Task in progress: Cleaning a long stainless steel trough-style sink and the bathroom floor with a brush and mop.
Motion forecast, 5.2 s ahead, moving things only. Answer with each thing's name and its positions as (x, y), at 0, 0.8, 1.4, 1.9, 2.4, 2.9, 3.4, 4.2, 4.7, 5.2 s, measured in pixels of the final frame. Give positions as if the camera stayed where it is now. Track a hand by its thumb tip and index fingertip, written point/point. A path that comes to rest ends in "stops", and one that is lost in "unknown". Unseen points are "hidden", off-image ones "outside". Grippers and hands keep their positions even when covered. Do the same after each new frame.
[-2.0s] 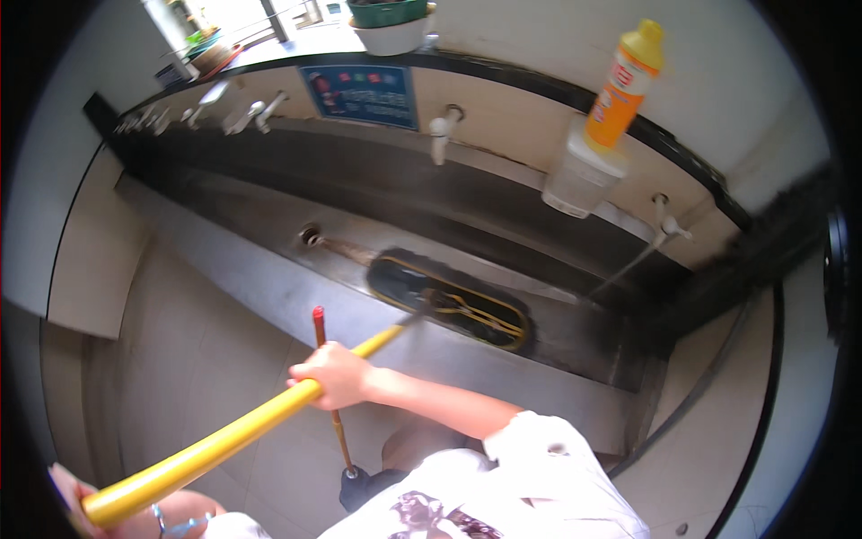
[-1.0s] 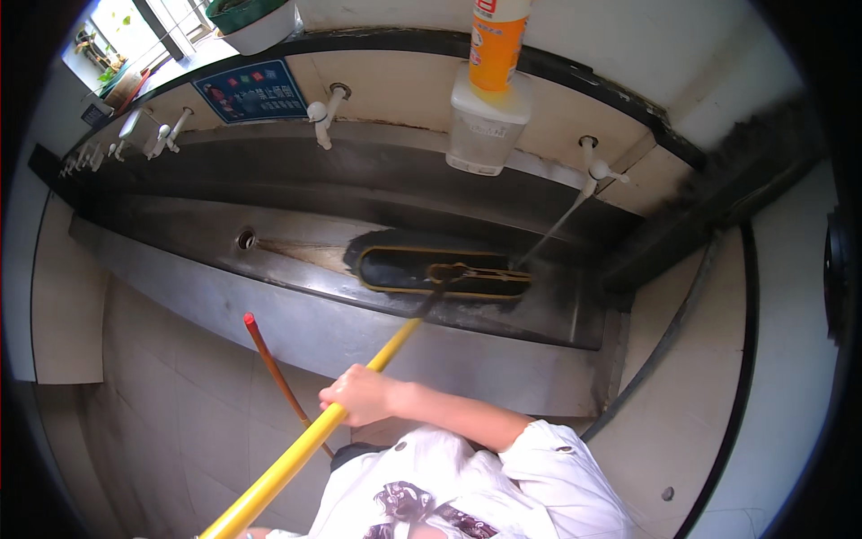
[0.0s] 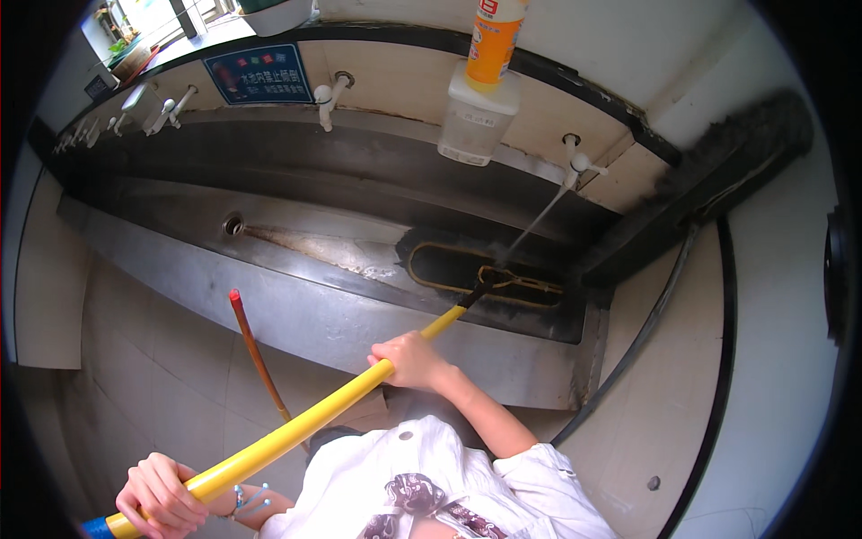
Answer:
yellow-handled flat mop: (434, 329) (427, 323) (428, 325) (348, 338) (135, 321) (109, 275) (118, 264) (152, 366) (317, 434) (372, 465)
left hand: outside/(164, 530) (156, 526)/(153, 514) (147, 523)/(155, 513) unknown

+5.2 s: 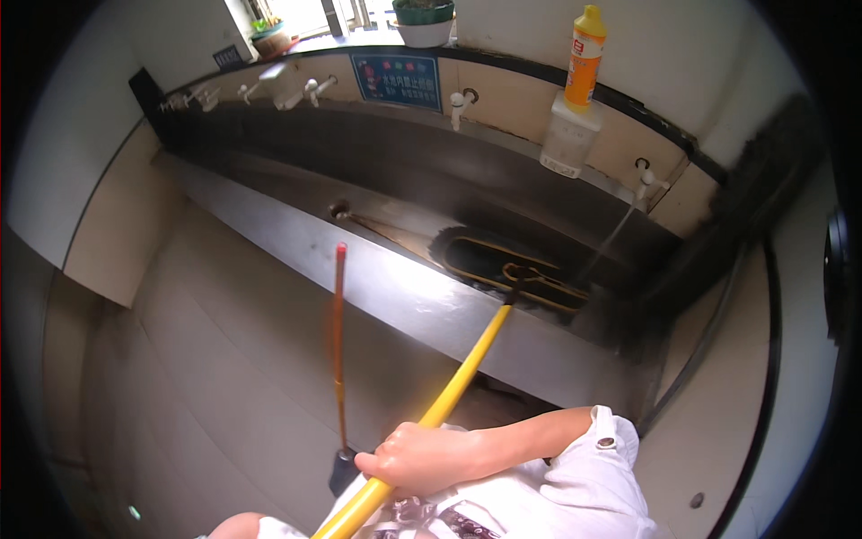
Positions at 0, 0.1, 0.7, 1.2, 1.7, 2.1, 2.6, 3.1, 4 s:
yellow-handled flat mop: (461, 380) (444, 382) (550, 215) (583, 213) (611, 207) (647, 219) (650, 238) (645, 219) (661, 212)
right hand: (391, 481)/(388, 466) (364, 458)/(361, 445) (526, 157)/(537, 174) (607, 202)/(606, 219) (634, 180)/(634, 189) (669, 185)/(673, 199) (652, 220)/(657, 220) (647, 222)/(655, 213) (685, 187)/(691, 187)

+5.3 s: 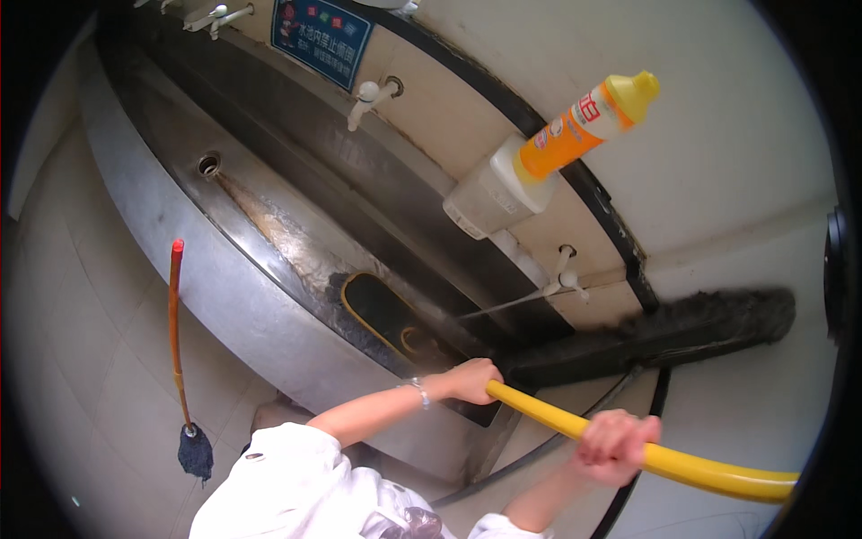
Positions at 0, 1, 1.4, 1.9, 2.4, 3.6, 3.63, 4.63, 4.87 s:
yellow-handled flat mop: (501, 392) (384, 262) (337, 216) (373, 213) (290, 169) (301, 217) (302, 220) (305, 221) (298, 219)
orange and yellow detergent bottle: (583, 128) (583, 128) (583, 128) (583, 128) (583, 128) (534, 411) (535, 412) (525, 394) (611, 305)
left hand: (494, 397)/(491, 394) (418, 275)/(389, 287) (360, 228)/(342, 237) (386, 223)/(373, 230) (318, 175)/(312, 175) (318, 219)/(312, 212) (318, 220)/(312, 213) stops
right hand: (634, 438)/(626, 447) (586, 272)/(600, 254) (566, 290)/(571, 286) (568, 297)/(576, 285) (552, 287)/(576, 273) (522, 420)/(536, 399) (523, 422)/(537, 403) (509, 397)/(521, 390) (567, 316)/(590, 297)

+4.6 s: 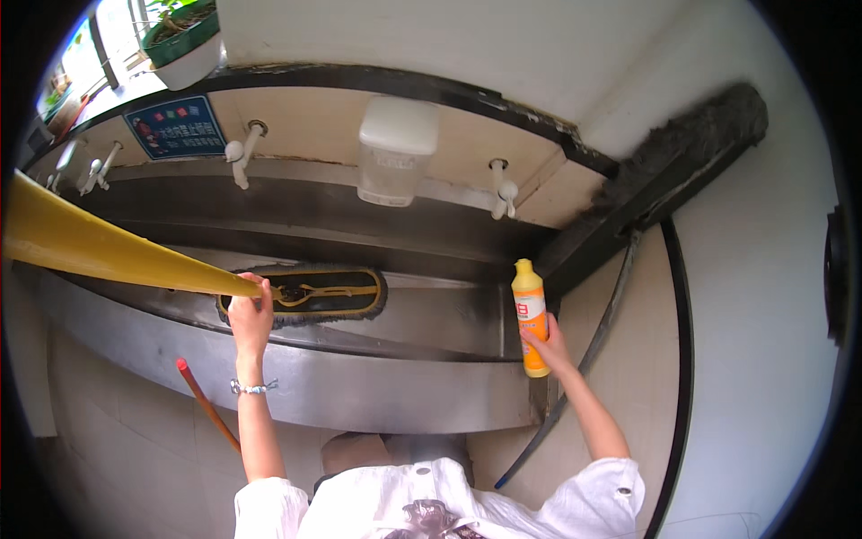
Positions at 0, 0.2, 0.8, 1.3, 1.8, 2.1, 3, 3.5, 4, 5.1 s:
yellow-handled flat mop: (250, 288) (245, 290) (232, 308) (223, 318) (216, 324) (248, 347) (360, 378) (311, 376) (370, 380) (432, 375)
orange and yellow detergent bottle: (532, 319) (536, 202) (408, 48) (408, 50) (399, 49) stops
left hand: (264, 283)/(257, 282) (261, 284)/(255, 284) (248, 297)/(242, 297) (233, 307)/(230, 306) (228, 314)/(224, 312) (170, 454)/(171, 443) (183, 481)/(197, 490) outside outside unknown
right hand: (521, 329)/(531, 315) (506, 235)/(522, 203) (379, 71)/(411, 52) (381, 91)/(420, 68) (385, 124)/(419, 91) (268, 360)/(251, 331) (338, 382)/(337, 377) (263, 412)/(262, 406) (312, 412)/(311, 406) (366, 397)/(366, 390)

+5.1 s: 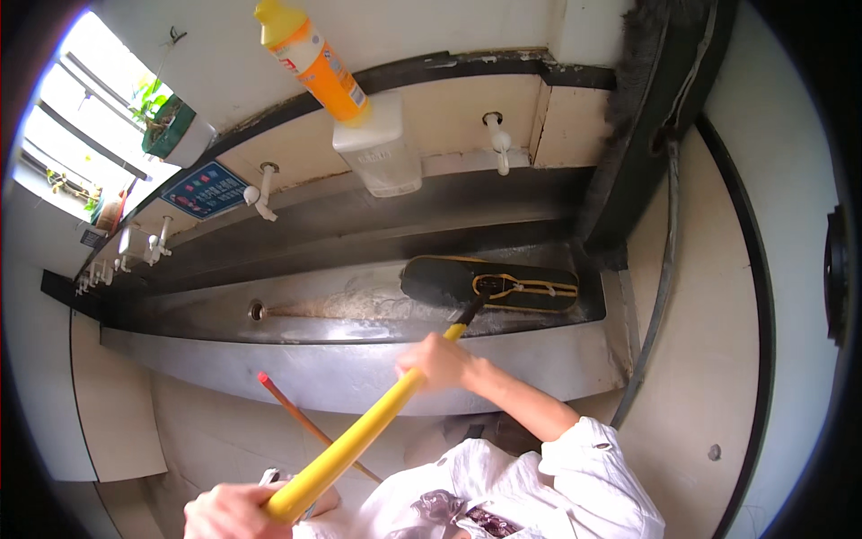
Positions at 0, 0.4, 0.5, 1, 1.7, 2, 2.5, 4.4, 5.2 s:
yellow-handled flat mop: (434, 353) (428, 351) (433, 349) (428, 336) (444, 333) (424, 349) (424, 340) (355, 443) (621, 183)
left hand: outside (208, 500)/(244, 510) (231, 494)/(262, 499) (153, 500)/(185, 511) (167, 479)/(207, 482) (120, 526)/(160, 527) (118, 514)/(143, 509) outside (431, 281)/(446, 273)
right hand: (407, 381)/(405, 374) (410, 363)/(417, 358) (418, 350)/(429, 349) (405, 338)/(407, 338) (423, 338)/(423, 336) (396, 358)/(395, 357) (391, 351)/(400, 352) (412, 412)/(419, 408) (599, 186)/(609, 188)

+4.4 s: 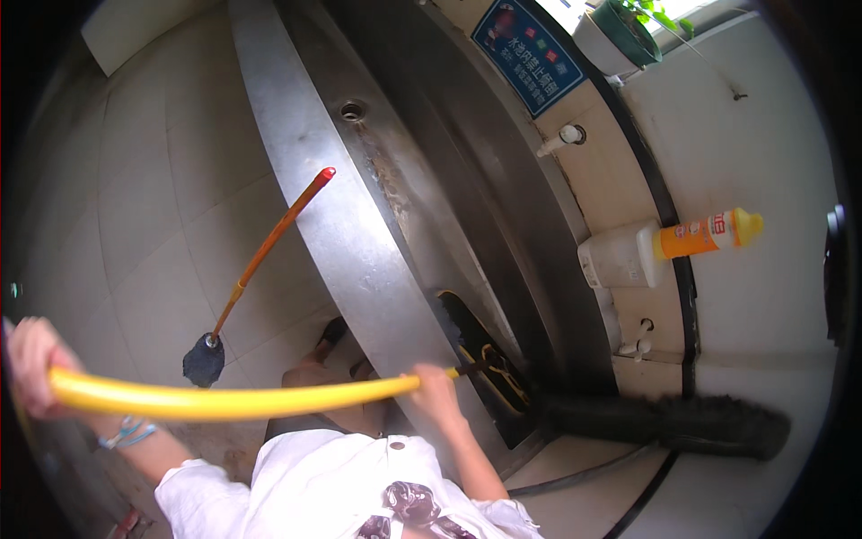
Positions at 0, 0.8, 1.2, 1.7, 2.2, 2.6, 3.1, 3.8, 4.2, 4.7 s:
yellow-handled flat mop: (409, 383) (626, 420) stops
red-tipped wooden string mop: (256, 263) (256, 263) (256, 263) (256, 263) (256, 263) (256, 263) (259, 268) (233, 289) (191, 344) (146, 400)
white plastic faucet handle: (642, 348) (642, 348) (650, 350) (659, 348) (672, 345) (672, 345) (650, 343) (642, 351) stops
right hand: (409, 377)/(416, 380) (619, 407)/(615, 411) (647, 346)/(651, 341) (654, 359)/(646, 344) (572, 324)/(571, 326) (627, 363)/(631, 357) (635, 350)/(642, 351) (448, 455)/(459, 444) (368, 494)/(377, 485) (336, 490)/(340, 484)

